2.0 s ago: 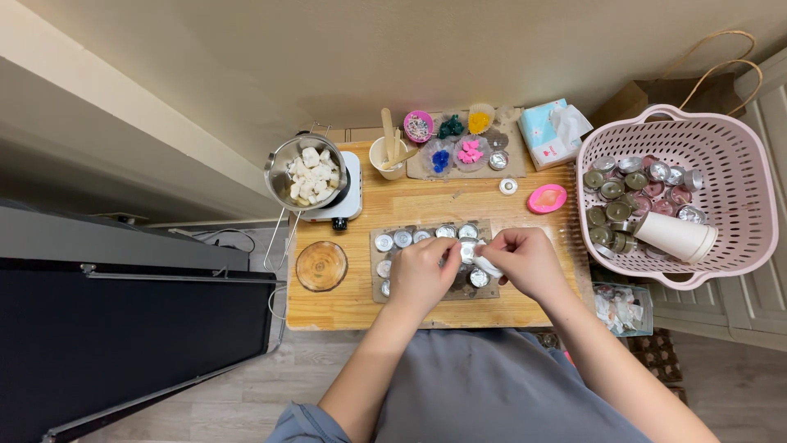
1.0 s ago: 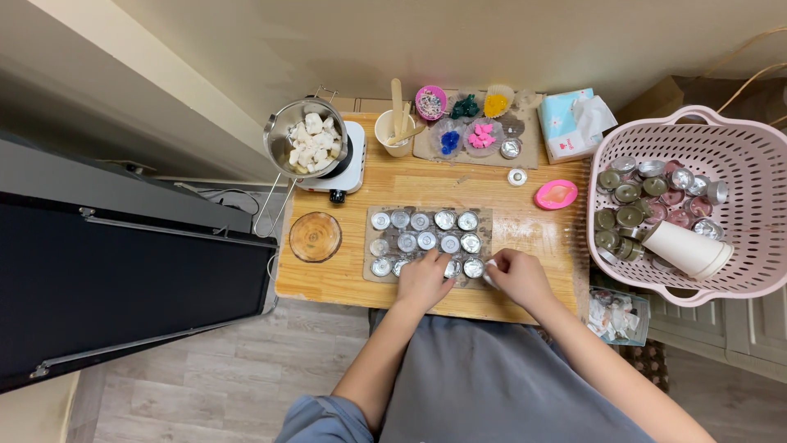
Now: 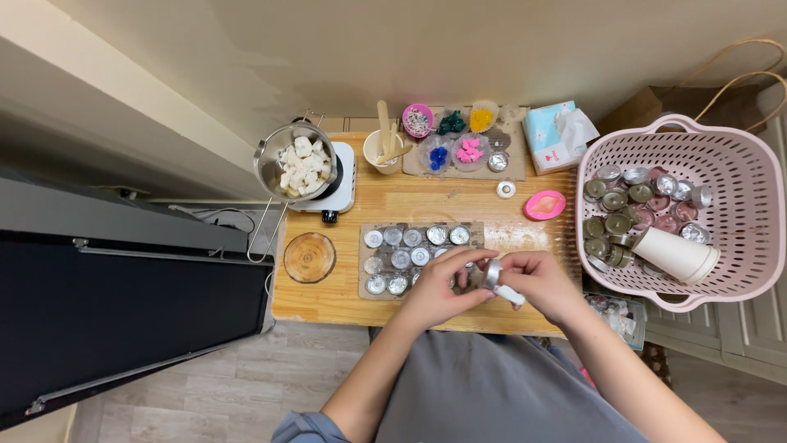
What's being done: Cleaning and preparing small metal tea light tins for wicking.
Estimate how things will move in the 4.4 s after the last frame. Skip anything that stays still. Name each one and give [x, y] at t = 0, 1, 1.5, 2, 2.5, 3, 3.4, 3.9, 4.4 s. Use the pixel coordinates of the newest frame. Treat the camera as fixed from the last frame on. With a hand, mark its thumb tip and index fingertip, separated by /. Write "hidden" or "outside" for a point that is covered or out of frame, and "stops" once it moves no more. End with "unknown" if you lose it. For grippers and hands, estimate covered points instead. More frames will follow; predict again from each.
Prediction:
small silver tea light tin: [492, 273] [574, 245] [541, 241] [531, 247] [521, 260] hidden hidden hidden [487, 255]
crumpled white tissue: [509, 294] [579, 246] [539, 232] [533, 250] [521, 257] [505, 242] [501, 246] [495, 252] [490, 257]
left hand: [490, 299]/[496, 255] [577, 278]/[567, 228] [532, 259]/[535, 252] [507, 226]/[538, 240] [508, 229]/[526, 254] [489, 225]/[506, 246] [496, 226]/[498, 217] [500, 235]/[493, 231] [471, 228]/[484, 237]
right hand: [498, 276]/[491, 279] [599, 235]/[605, 236] [556, 240]/[548, 225] [548, 262]/[548, 244] [539, 274]/[532, 255] [509, 259]/[507, 245] [510, 252]/[506, 239] [502, 259]/[498, 256] [492, 284]/[484, 261]

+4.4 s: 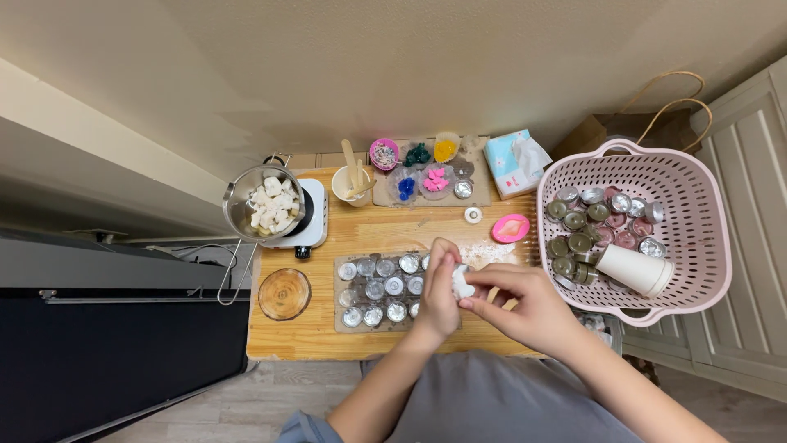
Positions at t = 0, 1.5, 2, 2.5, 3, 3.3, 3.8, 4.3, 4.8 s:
small silver tea light tin: [459, 283] hidden hidden [472, 255] [484, 258] [498, 277] [499, 266] [476, 249] [487, 254]
crumpled white tissue: [464, 283] [456, 250] [466, 252] [494, 251] [523, 249] [508, 255] [520, 262] [491, 282] [503, 247]
left hand: [445, 255]/[459, 263] [441, 241]/[451, 252] [455, 242]/[461, 255] [499, 260]/[483, 249] [482, 255]/[481, 253] [486, 263]/[488, 258] [489, 252]/[489, 258] [473, 241]/[477, 220] [485, 258]/[483, 228]
right hand: [467, 310]/[459, 287] [457, 265]/[456, 253] [463, 265]/[455, 251] [502, 265]/[491, 264] [537, 252]/[520, 248] [511, 264]/[516, 252] [524, 266]/[528, 261] [500, 294]/[499, 278] [513, 263]/[506, 251]

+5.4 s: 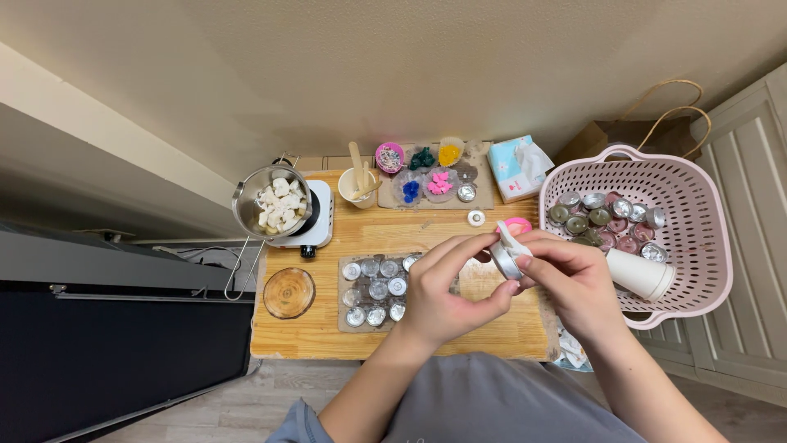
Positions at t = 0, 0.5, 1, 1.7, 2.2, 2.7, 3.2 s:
small silver tea light tin: [505, 262] [499, 266] [496, 249] [490, 271] [453, 294] stops
crumpled white tissue: [513, 244] [502, 240] [526, 254] [522, 251] [500, 282] [501, 292] [514, 314]
left hand: [510, 284]/[494, 234] [503, 281]/[495, 251] [486, 262]/[494, 225] [490, 291]/[495, 252] [456, 317]/[454, 289] [455, 310]/[449, 279] [517, 303]/[515, 299]
right hand: [524, 261]/[508, 258] [518, 247]/[525, 245] [551, 264]/[526, 261] [545, 260]/[521, 251] [512, 290]/[501, 291] [514, 298]/[503, 305] [526, 319]/[513, 315]

